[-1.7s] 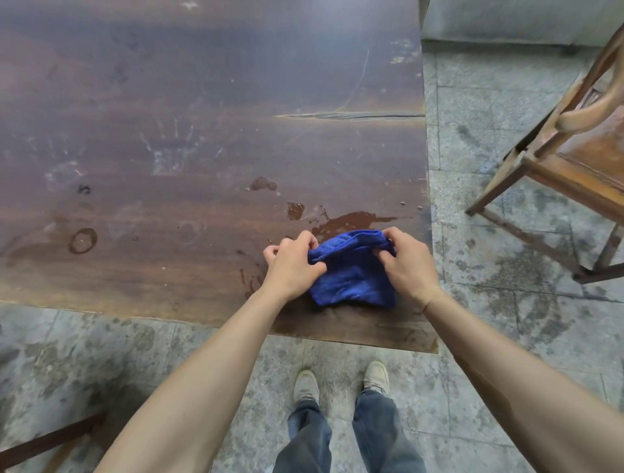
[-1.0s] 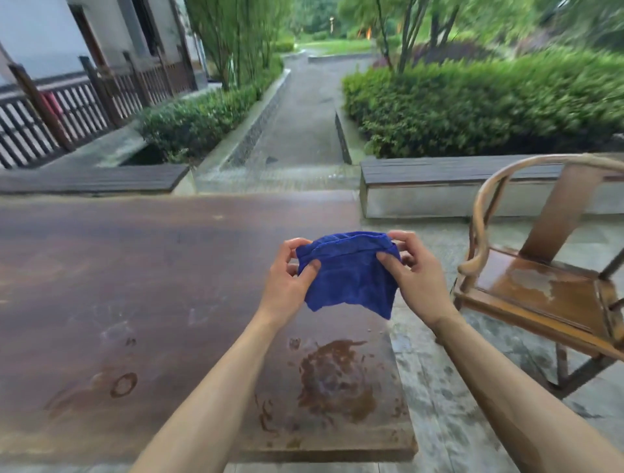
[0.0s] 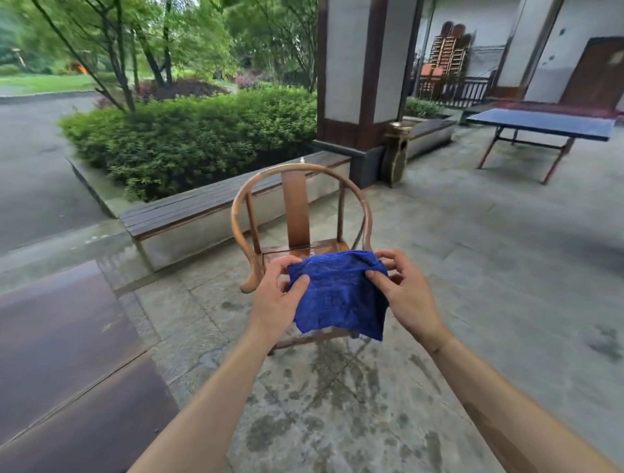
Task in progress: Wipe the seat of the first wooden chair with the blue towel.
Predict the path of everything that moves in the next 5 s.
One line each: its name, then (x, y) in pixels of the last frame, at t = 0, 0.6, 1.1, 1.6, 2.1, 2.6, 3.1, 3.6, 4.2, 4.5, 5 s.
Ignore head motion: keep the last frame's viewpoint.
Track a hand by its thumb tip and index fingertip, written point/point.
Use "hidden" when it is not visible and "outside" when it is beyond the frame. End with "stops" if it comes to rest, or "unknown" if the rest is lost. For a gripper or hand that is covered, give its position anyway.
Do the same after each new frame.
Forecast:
blue towel: (339, 293) (325, 255) (302, 221) (315, 194) (304, 228) (296, 286) (293, 289) (276, 251) (283, 287) (288, 292) (311, 252)
left hand: (305, 277)/(301, 264) (302, 245)/(298, 236) (284, 216)/(283, 208) (300, 192)/(299, 186) (291, 228)/(289, 223) (283, 283)/(281, 279) (302, 289)/(300, 280) (284, 254)/(280, 248) (294, 289)/(287, 283) (301, 293)/(293, 286) (321, 255)/(317, 248)
right hand: (365, 271)/(370, 256) (343, 241)/(343, 229) (316, 210)/(314, 197) (325, 188)/(325, 180) (312, 224)/(310, 217) (302, 280)/(301, 276) (322, 262)/(325, 259) (322, 264)/(326, 260) (322, 263)/(325, 259) stops

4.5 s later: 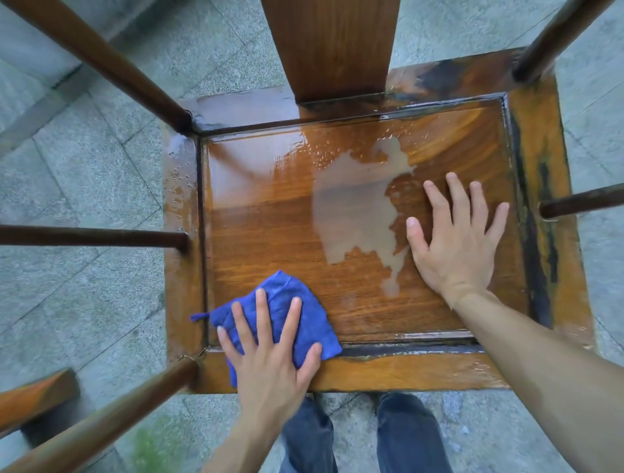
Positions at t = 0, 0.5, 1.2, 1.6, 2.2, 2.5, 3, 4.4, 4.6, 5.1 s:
blue towel: (275, 326) (382, 127) (277, 326) (398, 225) (450, 97) (239, 243) (370, 145) (427, 303) (503, 295) (295, 332)
left hand: (317, 337)/(295, 295) (419, 157)/(411, 110) (330, 355)/(313, 311) (446, 249)/(441, 201) (455, 146)/(467, 110) (279, 273)/(260, 236) (423, 172)/(410, 126) (481, 357)/(487, 312) (524, 364)/(540, 327) (345, 358)/(329, 313)
right hand: (417, 216)/(436, 183) (422, 216)/(456, 174) (431, 213)/(450, 182) (461, 210)/(485, 176) (451, 207)/(479, 174) (439, 213)/(450, 188) (440, 210)/(471, 177) (421, 194)/(415, 159) (425, 205)/(416, 163) (379, 269)/(381, 239)

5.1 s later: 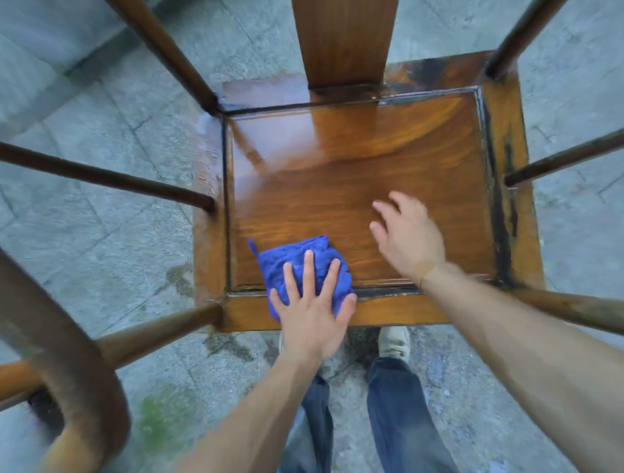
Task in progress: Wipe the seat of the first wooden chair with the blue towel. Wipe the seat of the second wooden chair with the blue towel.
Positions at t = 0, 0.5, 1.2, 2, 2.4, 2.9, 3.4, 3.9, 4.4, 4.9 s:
left hand: (347, 295)/(333, 263) (286, 280)/(275, 273) unknown
right hand: (375, 225)/(377, 203) (323, 266)/(326, 259) unknown

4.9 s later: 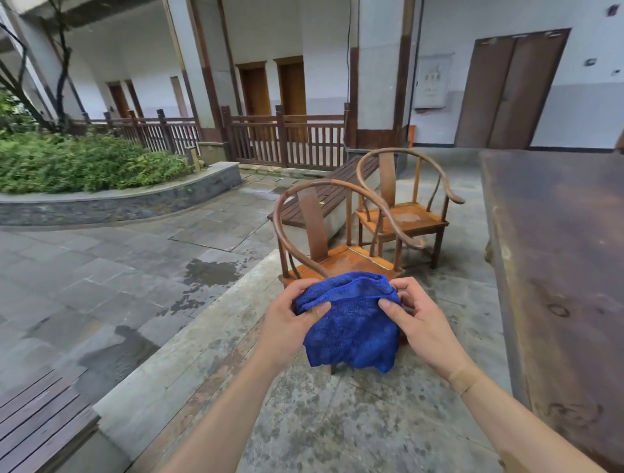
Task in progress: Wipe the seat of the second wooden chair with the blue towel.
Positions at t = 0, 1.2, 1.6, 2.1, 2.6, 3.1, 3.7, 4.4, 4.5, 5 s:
blue towel: (350, 320) (355, 186) (344, 179) (343, 182) (347, 258) (349, 290) (312, 274) (332, 293) (339, 300) (339, 259)
left hand: (330, 303)/(328, 285) (343, 181)/(343, 171) (334, 174)/(333, 167) (334, 181)/(333, 176) (339, 260)/(338, 253) (355, 291)/(347, 286) (324, 274)/(315, 271) (347, 294)/(338, 291) (354, 299)/(345, 298) (352, 259)/(345, 255)
right hand: (382, 297)/(382, 288) (368, 178)/(369, 172) (354, 171)/(355, 168) (348, 174)/(348, 169) (351, 255)/(348, 252) (351, 273)/(351, 270) (347, 269)/(344, 267) (348, 267)/(345, 263) (349, 265)/(347, 260) (352, 259)/(353, 254)

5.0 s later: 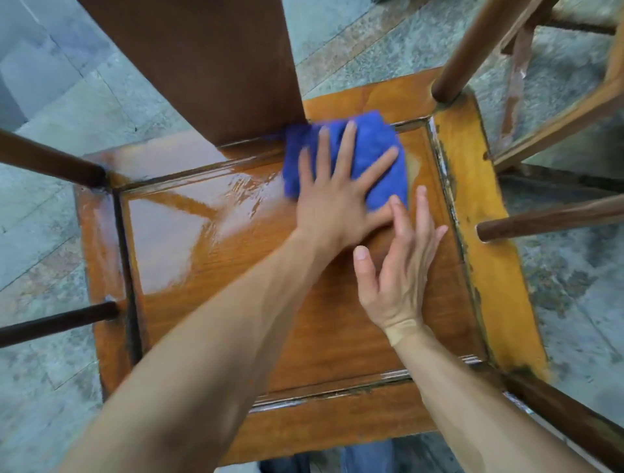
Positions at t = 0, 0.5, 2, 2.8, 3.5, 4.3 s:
blue towel: (346, 161) (304, 212) (315, 183) (394, 172) (151, 292) (319, 354)
left hand: (394, 194)/(386, 147) (322, 261)/(336, 215) (318, 243)/(324, 206) (448, 209)/(433, 158) (201, 293)/(180, 256) (331, 411)/(353, 370)
right hand: (365, 241)/(399, 199) (372, 237)/(405, 195) (415, 275)/(428, 235) (422, 272)/(443, 231) (409, 273)/(413, 240) (414, 249)/(416, 226)

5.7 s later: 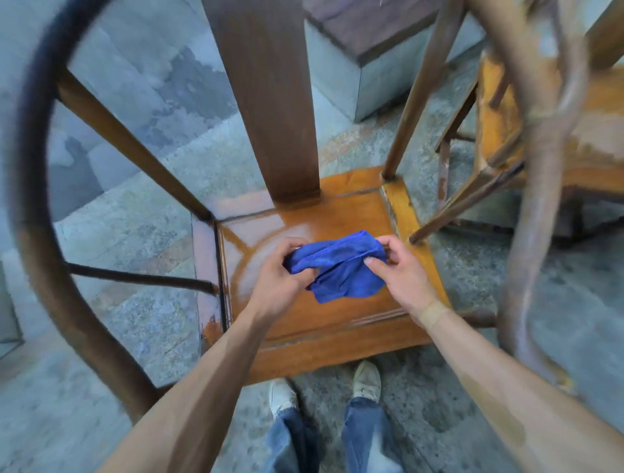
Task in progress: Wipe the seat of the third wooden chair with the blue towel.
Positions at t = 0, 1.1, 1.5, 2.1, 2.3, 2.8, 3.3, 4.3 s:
blue towel: (337, 265) hidden hidden hidden hidden hidden hidden outside

